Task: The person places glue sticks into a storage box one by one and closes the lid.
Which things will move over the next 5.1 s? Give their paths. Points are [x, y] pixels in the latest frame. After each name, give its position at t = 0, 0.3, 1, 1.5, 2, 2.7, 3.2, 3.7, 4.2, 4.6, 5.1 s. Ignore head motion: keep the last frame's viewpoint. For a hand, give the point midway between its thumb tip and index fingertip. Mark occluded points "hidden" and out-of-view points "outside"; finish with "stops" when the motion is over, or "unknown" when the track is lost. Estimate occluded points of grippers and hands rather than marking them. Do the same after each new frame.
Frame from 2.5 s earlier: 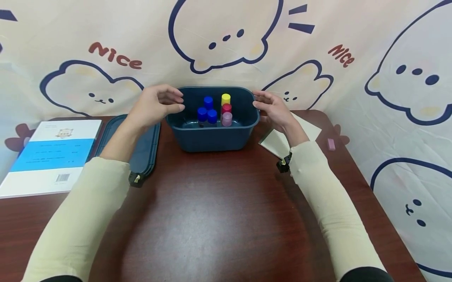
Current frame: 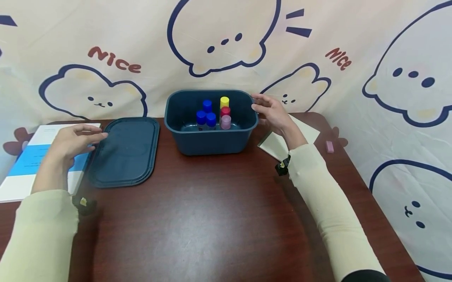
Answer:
dark blue plastic box lid: [125, 150] [125, 150] [125, 150] [125, 150] [131, 151] [135, 149] [135, 146] [130, 137] [125, 128] [126, 118] [135, 111]
left hand: [100, 131] [95, 132] [93, 134] [97, 141] [99, 145] [100, 142] [99, 139] [94, 133] [85, 123] [85, 115] [93, 109]

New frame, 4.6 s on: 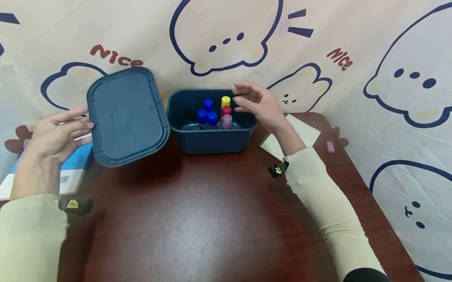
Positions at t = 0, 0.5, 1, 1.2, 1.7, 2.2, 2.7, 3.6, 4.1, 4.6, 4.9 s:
dark blue plastic box lid: [128, 116] [137, 109] [146, 100] [148, 99] [150, 96] [155, 94] [150, 76] [148, 64] [136, 69] [139, 74] [137, 74]
left hand: [87, 113] [95, 107] [106, 105] [110, 106] [103, 95] [97, 82] [100, 76] [93, 61] [70, 48] [74, 52] [65, 54]
right hand: [231, 92] [208, 108] [191, 111] [190, 108] [193, 105] [201, 96] [204, 85] [203, 87] [202, 89] [209, 84] [213, 86]

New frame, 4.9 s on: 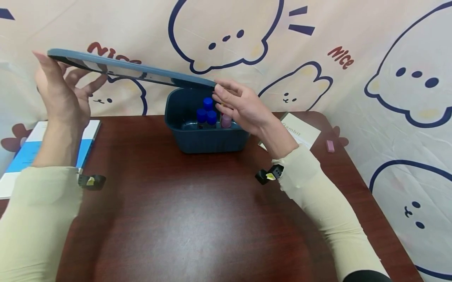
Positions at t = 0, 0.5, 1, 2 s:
dark blue plastic box lid: [134, 70] [140, 75] [162, 79] hidden
right hand: [212, 84] [215, 89] [227, 86] unknown

